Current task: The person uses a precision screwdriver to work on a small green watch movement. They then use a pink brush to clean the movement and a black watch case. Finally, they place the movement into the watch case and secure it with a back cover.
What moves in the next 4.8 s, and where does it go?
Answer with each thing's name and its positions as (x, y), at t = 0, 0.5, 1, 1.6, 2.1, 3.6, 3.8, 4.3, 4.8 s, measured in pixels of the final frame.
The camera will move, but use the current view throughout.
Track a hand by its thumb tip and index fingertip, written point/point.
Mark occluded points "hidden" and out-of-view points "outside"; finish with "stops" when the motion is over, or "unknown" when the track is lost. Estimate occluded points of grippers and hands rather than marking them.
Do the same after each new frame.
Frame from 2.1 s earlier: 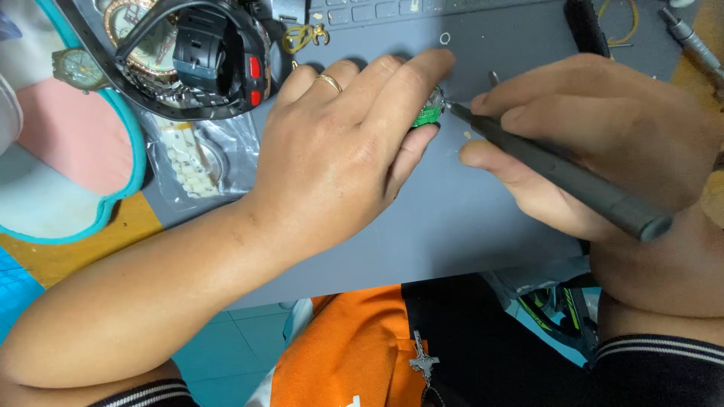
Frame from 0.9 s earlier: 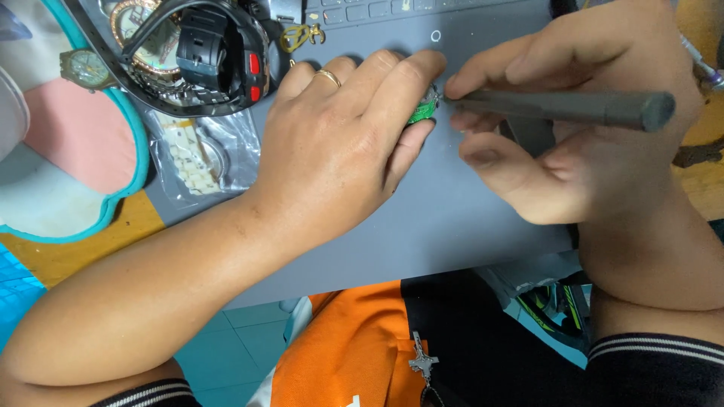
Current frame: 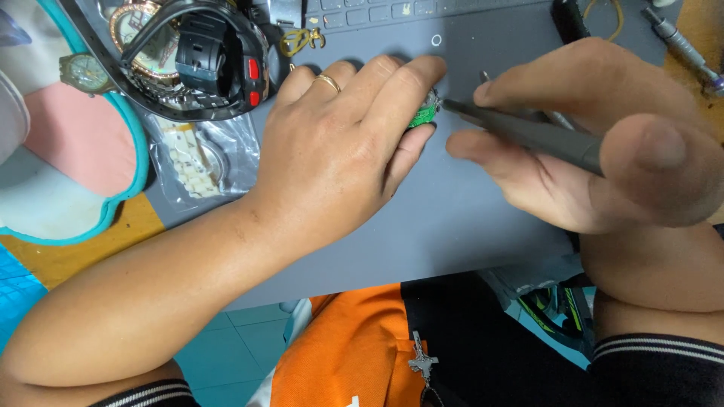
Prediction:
dark grey precision screwdriver: (543, 138) (561, 123) (554, 107) (555, 138) (550, 136) (573, 119) (551, 150) (544, 149) (527, 156)
right hand: (460, 144)/(538, 151) (460, 114)/(500, 74) (479, 143)/(523, 44) (477, 142)/(517, 69) (477, 164)/(519, 74) (473, 139)/(553, 48) (466, 137)/(480, 118) (455, 160)/(506, 114) (449, 158)/(479, 122)

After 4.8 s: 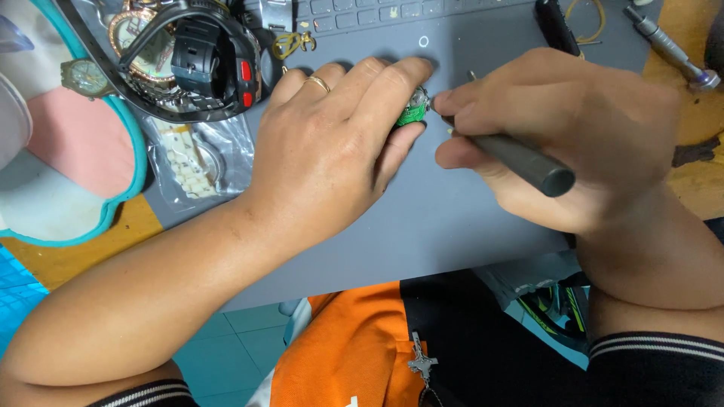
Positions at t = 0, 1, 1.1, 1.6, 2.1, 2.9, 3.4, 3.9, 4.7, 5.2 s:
dark grey precision screwdriver: (507, 149) (528, 130) (529, 135) (529, 136) (531, 138) (531, 128) (530, 145) (538, 116) (525, 149) (524, 133)
left hand: (425, 114)/(421, 71) (421, 117)/(422, 69) (423, 115)/(419, 72) (426, 115)/(419, 58) (426, 113)/(420, 61) (424, 115)/(419, 65) (408, 123)/(417, 63) (407, 125)/(408, 54) (406, 123)/(412, 64) (402, 126)/(411, 63)
right hand: (435, 153)/(461, 118) (438, 135)/(478, 99) (444, 150)/(483, 106) (447, 142)/(494, 102) (454, 132)/(468, 107) (452, 139)/(482, 100) (451, 130)/(471, 115) (449, 148)/(460, 88) (436, 171)/(451, 110) (442, 138)/(485, 105)

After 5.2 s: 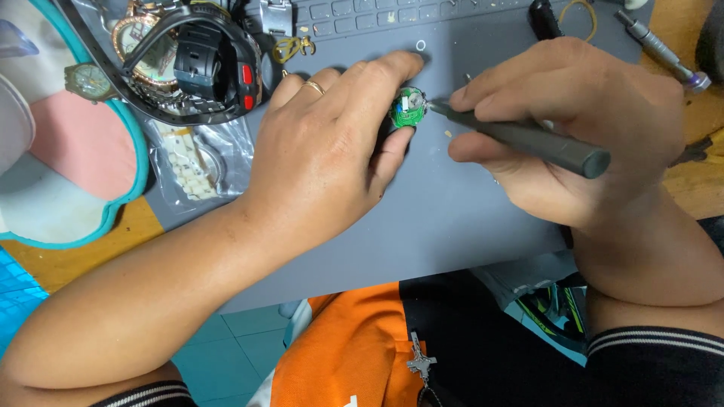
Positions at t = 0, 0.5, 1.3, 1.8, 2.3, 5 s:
dark grey precision screwdriver: (523, 136) (522, 156) (521, 147) (528, 149) (509, 145) (557, 83)
left hand: (403, 130)/(412, 69) (406, 127)/(415, 69) (407, 127)/(416, 74) (409, 126)/(417, 72) (406, 128)/(416, 74) (299, 312)/(295, 248)
right hand: (443, 141)/(485, 109) (469, 185)/(495, 102) (432, 148)/(480, 110) (436, 171)/(476, 124) (440, 135)/(462, 115) unknown

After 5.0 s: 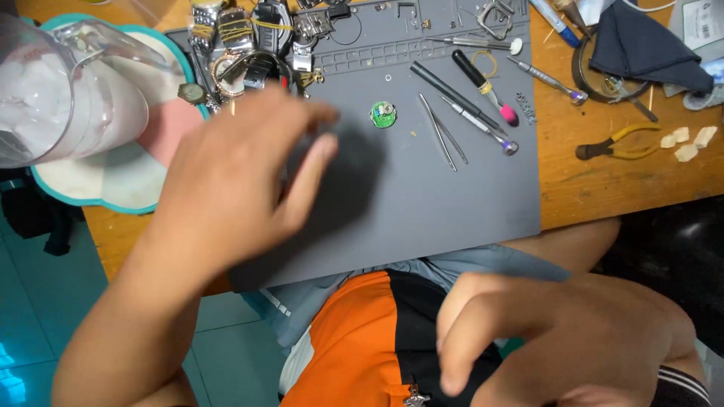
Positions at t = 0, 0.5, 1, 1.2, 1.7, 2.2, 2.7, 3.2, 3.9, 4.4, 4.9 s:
pink-bristled brush with black handle: (484, 87) (484, 87) (484, 87) (484, 87) (484, 87) (515, 83) (474, 112) (497, 97) (471, 114) (502, 121) (480, 107)
small black watch case insert: hidden hidden (392, 25) (439, 112) (417, 100) (406, 100) (418, 113) (419, 107) (406, 97) (408, 98) (414, 116)
right hand: (515, 395)/(490, 379) outside (500, 157)/(510, 152) (503, 130)/(495, 125) (520, 111)/(526, 96) (511, 91)/(511, 59) (434, 97)/(434, 92) (491, 65)/(466, 70) (460, 115)/(462, 88) (490, 98)/(482, 94) (512, 66)/(477, 77)

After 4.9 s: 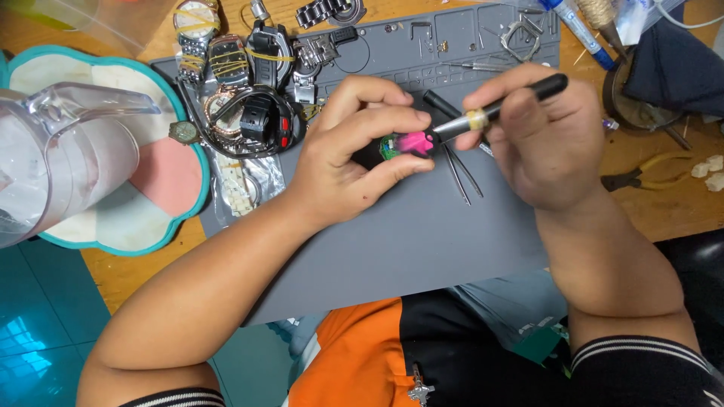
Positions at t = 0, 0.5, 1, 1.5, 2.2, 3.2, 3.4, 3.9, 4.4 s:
pink-bristled brush with black handle: (482, 116) (491, 107) (517, 90) (541, 98) (503, 144) (476, 155) (459, 174) (474, 165) (476, 161)
small black watch case insert: (416, 142) (421, 138) (429, 144) (418, 130) (404, 114) (395, 114) stops
left hand: (429, 163)/(421, 122) (427, 155)/(421, 114) (434, 161)/(435, 127) (429, 151)/(417, 109) (413, 129)/(401, 90) (404, 131)/(403, 92) (393, 138)/(402, 96) (403, 133)/(402, 88) (404, 129)/(401, 88)
right hand: (526, 90)/(483, 93) (519, 83)/(480, 92) (522, 76)/(480, 88) (578, 65)/(524, 83) (512, 153)/(494, 117) (485, 163)/(467, 127) (476, 181)/(455, 141) (487, 165)/(461, 133) (487, 163)/(470, 124)

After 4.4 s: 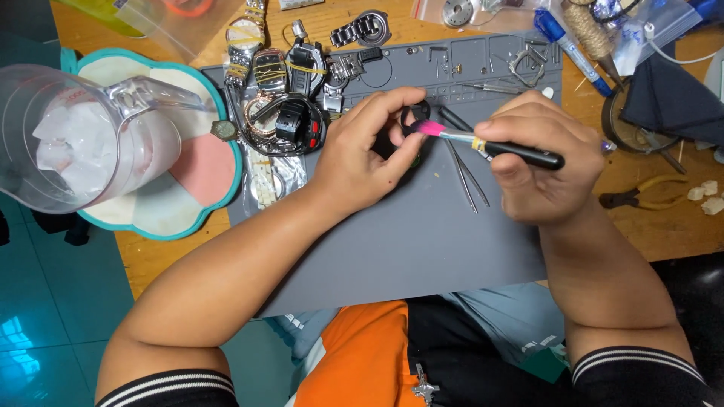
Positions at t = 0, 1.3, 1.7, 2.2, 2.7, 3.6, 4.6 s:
pink-bristled brush with black handle: (486, 145) (454, 152) (489, 143) (485, 144) (449, 172) (677, 86) (580, 84)
small black watch case insert: (415, 116) (420, 130) (427, 146) (426, 148) (418, 142) (443, 158) (476, 195)
left hand: (421, 134)/(422, 97) (430, 142)/(426, 114) (440, 160)/(429, 129) (444, 165)/(421, 131) (429, 151)/(418, 129) (453, 179)/(456, 149) (468, 216)/(456, 174)
right hand: (494, 159)/(480, 129) (462, 167)/(450, 145) (494, 126)/(480, 132) (498, 145)/(481, 131) (455, 185)/(450, 157) (696, 115)/(682, 66) (596, 82)/(574, 66)

